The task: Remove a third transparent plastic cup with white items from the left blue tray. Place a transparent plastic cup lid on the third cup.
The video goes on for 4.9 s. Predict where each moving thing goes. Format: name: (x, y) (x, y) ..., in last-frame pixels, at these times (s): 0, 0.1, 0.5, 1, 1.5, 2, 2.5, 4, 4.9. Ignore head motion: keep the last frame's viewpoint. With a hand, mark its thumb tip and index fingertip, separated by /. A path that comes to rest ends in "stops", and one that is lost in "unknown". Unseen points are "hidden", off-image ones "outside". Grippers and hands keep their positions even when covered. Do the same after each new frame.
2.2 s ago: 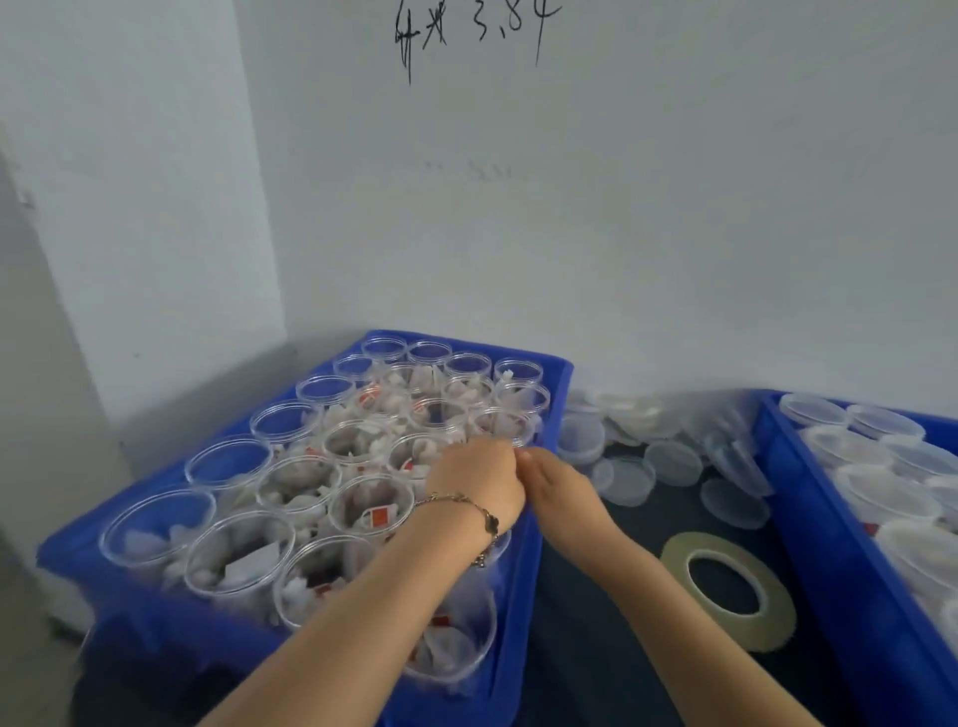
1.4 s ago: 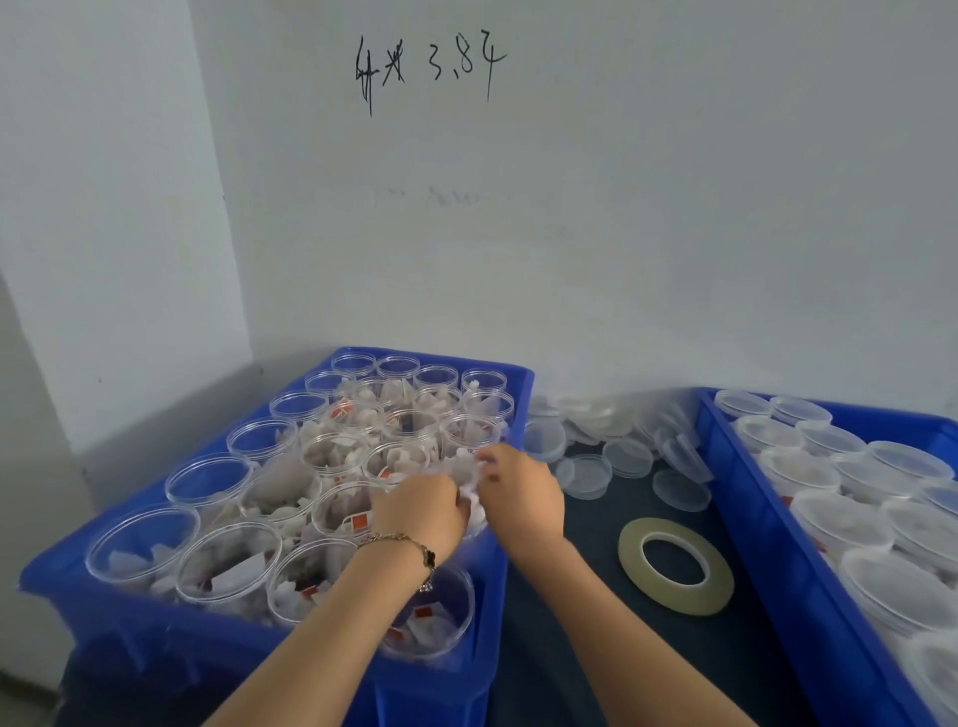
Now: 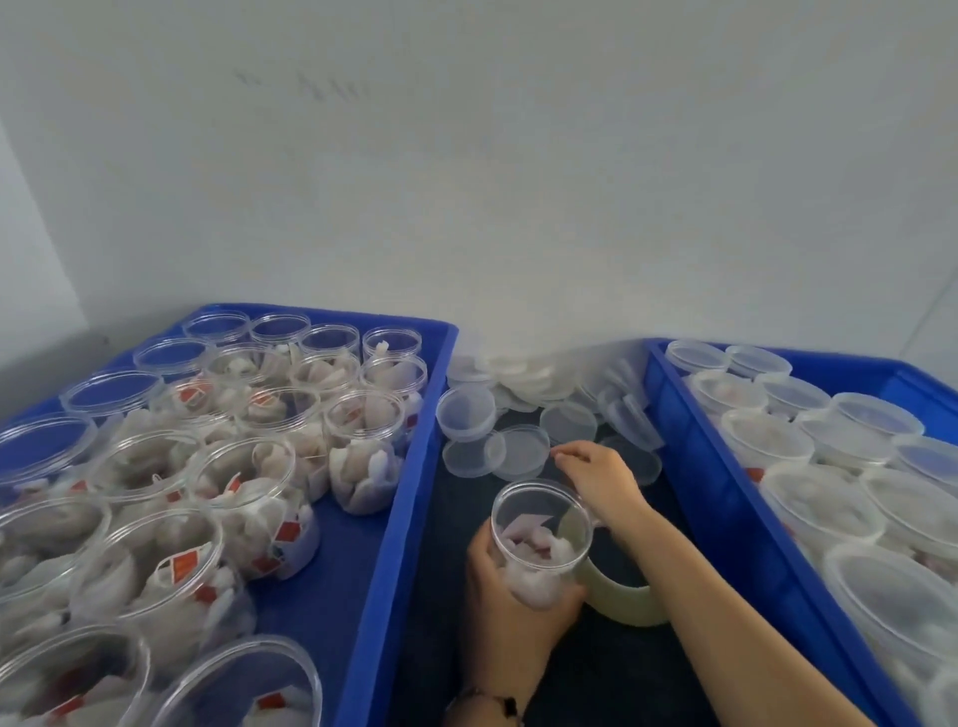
translucent round plastic lid: (519, 450) (519, 450) (528, 453) (539, 467) (535, 498) (527, 515) (524, 475) (526, 510) (525, 516)
left hand: (591, 576)/(550, 517) (595, 582)/(551, 520) (590, 597)/(509, 520) (590, 595)/(513, 527) (591, 593)/(508, 523) (568, 610)/(492, 524) (584, 595)/(520, 527) (583, 597)/(515, 522) (463, 683)/(464, 628)
right hand: (558, 455)/(545, 451) (544, 460)/(531, 452) (546, 448)/(545, 460) (554, 456)/(535, 448) (493, 529)/(504, 485) (486, 529)/(469, 476) (500, 476)/(477, 433) (472, 539)/(458, 453) (477, 526)/(483, 472)

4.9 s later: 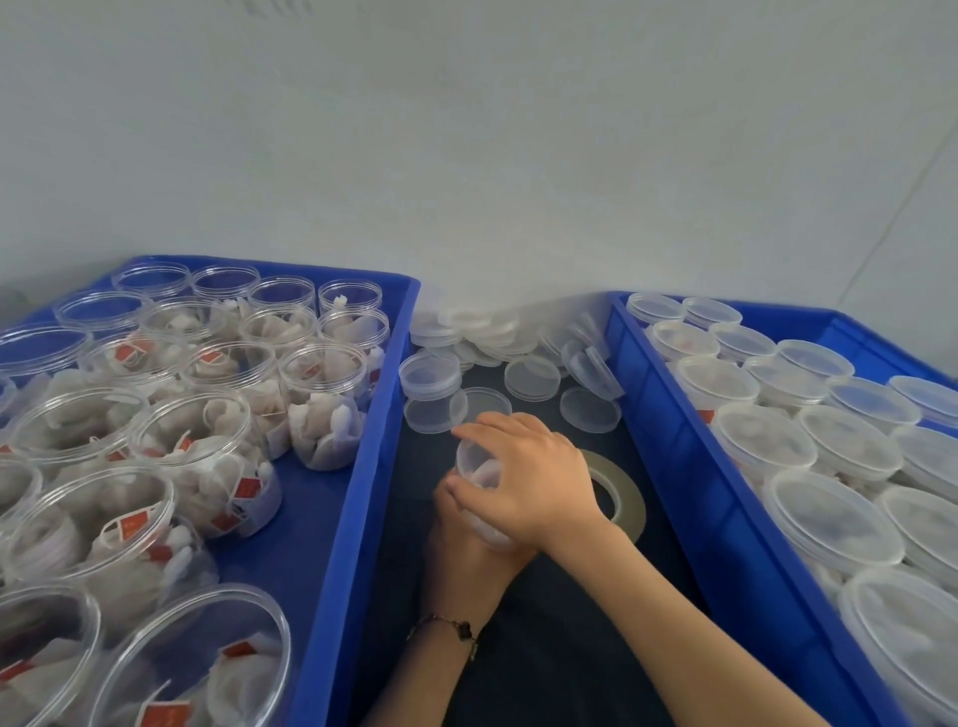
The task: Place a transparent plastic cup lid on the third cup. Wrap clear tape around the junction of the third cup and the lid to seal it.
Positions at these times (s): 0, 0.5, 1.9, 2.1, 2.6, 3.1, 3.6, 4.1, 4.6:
clear plastic cup of white tea bags: (488, 498) (484, 488) (492, 514) (492, 514) (492, 514) (492, 514) (492, 514) (492, 514) (505, 519)
roll of yellowish clear tape: (593, 502) (593, 502) (581, 543) (569, 553) (573, 521) (557, 575) (605, 470) (611, 497) (590, 512)
left hand: (434, 621)/(434, 571) (483, 504)/(497, 484) (594, 554)/(591, 499) (571, 553)/(567, 526) (540, 557)/(529, 562) (423, 513)/(432, 525) (407, 490)/(417, 503) (406, 500)/(421, 512) (411, 487)/(428, 497)
right hand: (444, 471)/(449, 419) (445, 468)/(458, 419) (565, 563)/(586, 562) (556, 578)/(573, 569) (573, 534)/(578, 498) (530, 638)/(535, 547) (570, 482)/(616, 445) (580, 513)/(624, 458) (575, 515)/(559, 463)

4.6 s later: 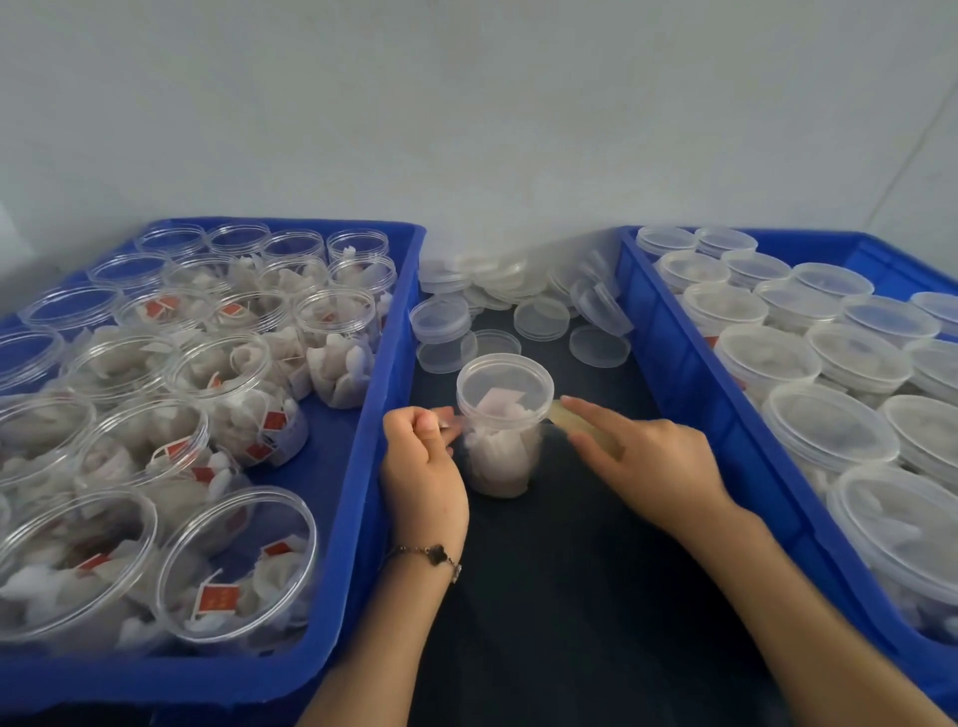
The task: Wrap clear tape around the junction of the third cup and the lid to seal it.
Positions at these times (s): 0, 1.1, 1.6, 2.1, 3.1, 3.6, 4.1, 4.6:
clear plastic cup of white tea bags: (503, 429) (504, 427) (504, 427) (521, 428) stops
translucent round plastic lid: (504, 388) (505, 387) (505, 387) (525, 392) (520, 394) (527, 391) stops
roll of yellowish clear tape: (591, 430) (618, 450) (620, 433) (622, 445) (600, 462) (627, 456) (637, 442) (636, 446)
left hand: (420, 411)/(436, 420) (442, 439)/(456, 451) (447, 423)/(459, 435) (456, 435)/(473, 447) (445, 428)/(460, 452) (456, 432)/(474, 441) (467, 416)/(477, 429) (471, 417)/(475, 429)
right hand: (574, 431)/(561, 387) (598, 441)/(629, 364) (599, 427)/(637, 359) (602, 440)/(633, 372) (588, 460)/(575, 397) (616, 458)/(641, 373) (624, 435)/(657, 347) (624, 439)/(651, 355)

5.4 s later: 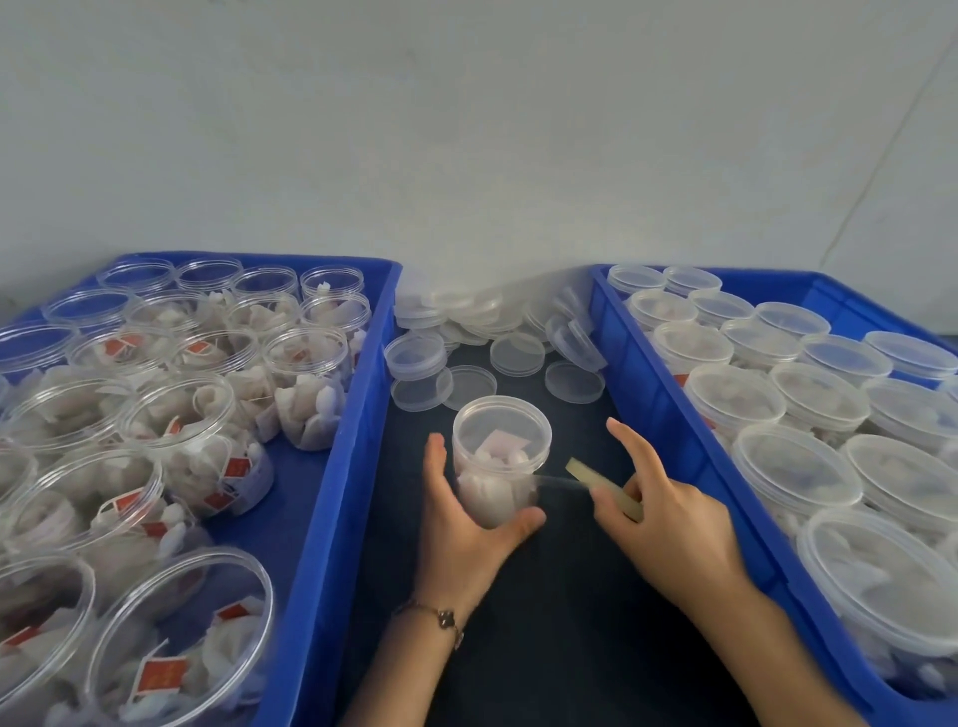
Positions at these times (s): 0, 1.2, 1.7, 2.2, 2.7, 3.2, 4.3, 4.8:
clear plastic cup of white tea bags: (498, 468) (522, 547) (545, 555) (530, 553) (516, 541) (493, 524) (521, 536) (510, 495)
translucent round plastic lid: (501, 433) (531, 460) (544, 470) (538, 478) (520, 469) (492, 448) (533, 450) (512, 447)
roll of yellowish clear tape: (606, 490) hidden (564, 454) (555, 457) (560, 458) (579, 477) hidden (558, 439)
left hand: (540, 510)/(447, 432) (549, 534)/(512, 456) (501, 467)/(532, 474) (483, 464)/(526, 486) (461, 452)/(473, 431) (525, 476)/(456, 414) (542, 507)/(506, 426) (572, 498)/(482, 375)
right hand: (594, 481)/(617, 411) (561, 457)/(571, 457) (568, 465)/(585, 463) (563, 473)/(572, 466) (569, 470)/(573, 463) (557, 515)/(547, 462) (548, 454)/(547, 439) (546, 455)/(557, 416)

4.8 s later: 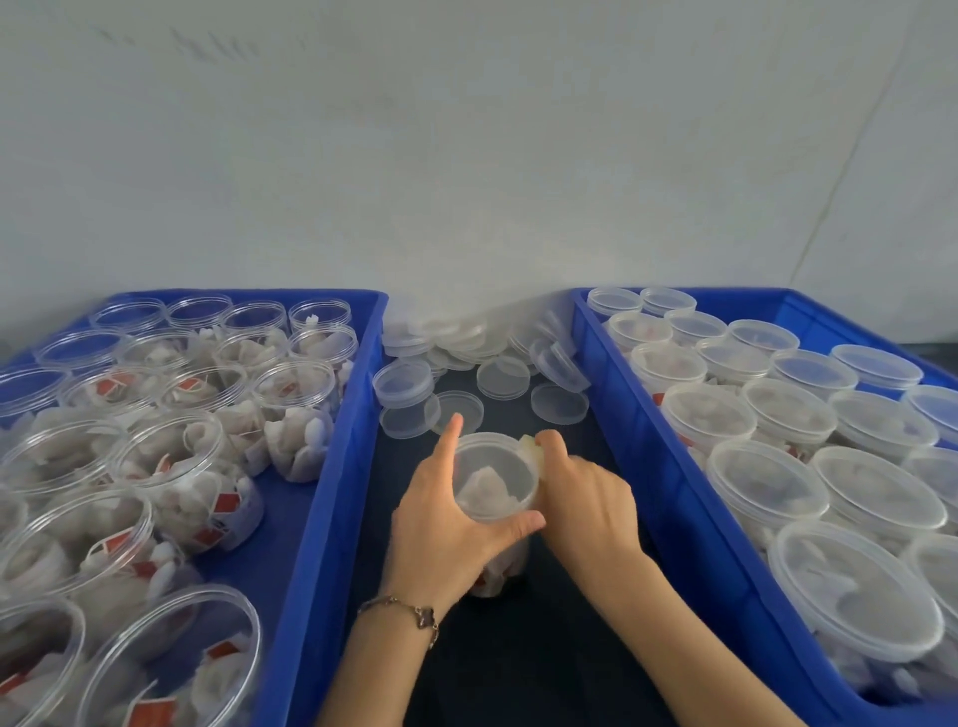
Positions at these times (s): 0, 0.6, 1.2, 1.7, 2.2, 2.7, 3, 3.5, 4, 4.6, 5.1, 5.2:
clear plastic cup of white tea bags: (491, 520) (473, 524) (472, 522) (475, 526) (465, 544) (471, 544) (451, 535) (454, 556) (467, 552) (465, 551) (461, 540) (460, 535)
translucent round plastic lid: (491, 474) (467, 473) (465, 475) (477, 487) (467, 497) (471, 499) (448, 496) (459, 507) (473, 501) (470, 498) (463, 490) (461, 485)
roll of yellowish clear tape: (540, 462) (568, 493) (575, 455) (544, 480) (547, 475) (511, 439) (534, 463) (576, 491) (567, 470) (576, 481) (549, 472) (544, 467)
left hand: (550, 521)/(463, 404) (524, 509)/(428, 389) (519, 505)/(439, 421) (535, 516)/(475, 436) (536, 537)/(500, 458) (513, 506)/(490, 425) (510, 505)/(472, 464) (527, 520)/(500, 482) (529, 512)/(490, 443) (515, 508)/(484, 453) (507, 483)/(466, 439) (502, 479)/(461, 437)
right hand: (529, 478)/(539, 439) (516, 529)/(537, 423) (516, 473)/(555, 392) (494, 518)/(514, 425) (546, 500)/(522, 418) (491, 458)/(487, 398) (521, 488)/(524, 396) (517, 535)/(535, 436) (514, 508)/(507, 422) (508, 494)/(495, 438) (501, 482)/(490, 444) (499, 475)/(488, 440)

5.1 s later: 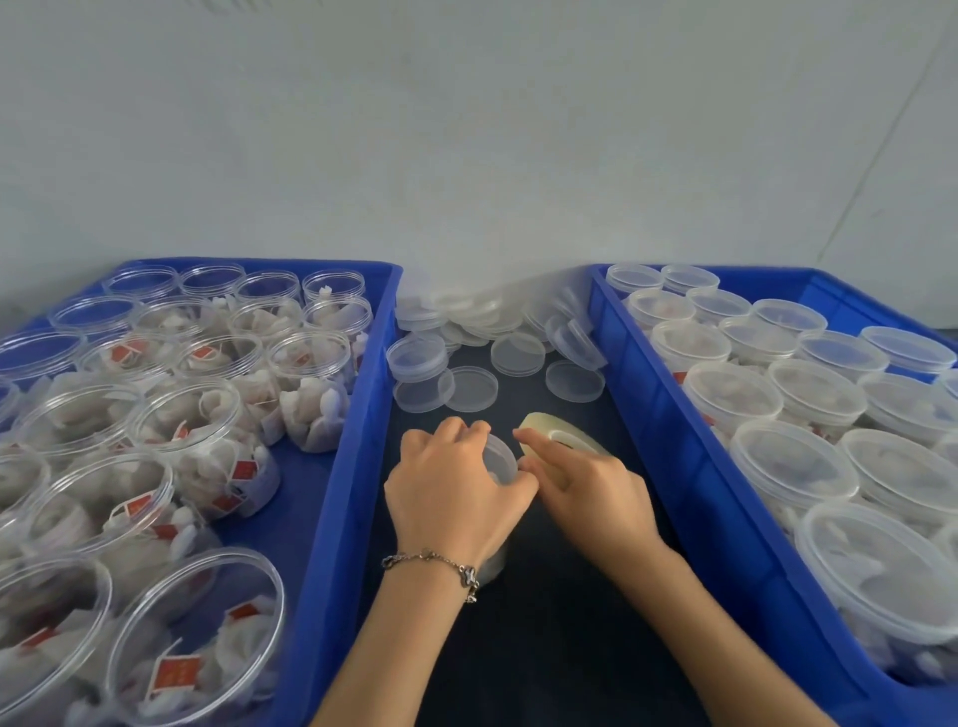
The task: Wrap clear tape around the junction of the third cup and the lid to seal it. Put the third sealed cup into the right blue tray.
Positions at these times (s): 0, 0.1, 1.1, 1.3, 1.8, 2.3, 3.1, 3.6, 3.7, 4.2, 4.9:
clear plastic cup of white tea bags: (479, 513) (478, 508) (448, 472) (447, 469) hidden hidden (546, 351) (806, 199) (796, 221) (738, 296) hidden
translucent round plastic lid: (482, 463) (480, 458) (448, 429) (447, 427) hidden hidden (545, 315) (819, 161) (810, 188) (741, 281) hidden
roll of yellowish clear tape: (567, 448) (562, 443) (523, 422) (518, 422) (495, 406) (553, 459) (544, 467) stops
left hand: (527, 457)/(485, 412) (522, 453)/(479, 410) (481, 418)/(433, 388) (482, 413)/(435, 386) (516, 448)/(481, 416) (515, 427)/(477, 409) (518, 310)/(522, 317) (781, 240)/(793, 164) (770, 252)/(786, 185) (726, 281)/(714, 275) (408, 274)/(409, 280)
right hand: (521, 456)/(509, 418) (518, 449)/(507, 414) (486, 403)/(476, 388) (483, 401)/(472, 385) (470, 401)/(472, 353) (508, 473)/(505, 463) (551, 354)/(552, 298) (808, 197)/(834, 148) (804, 218)/(827, 174) (745, 281)/(758, 299) (455, 253)/(459, 233)

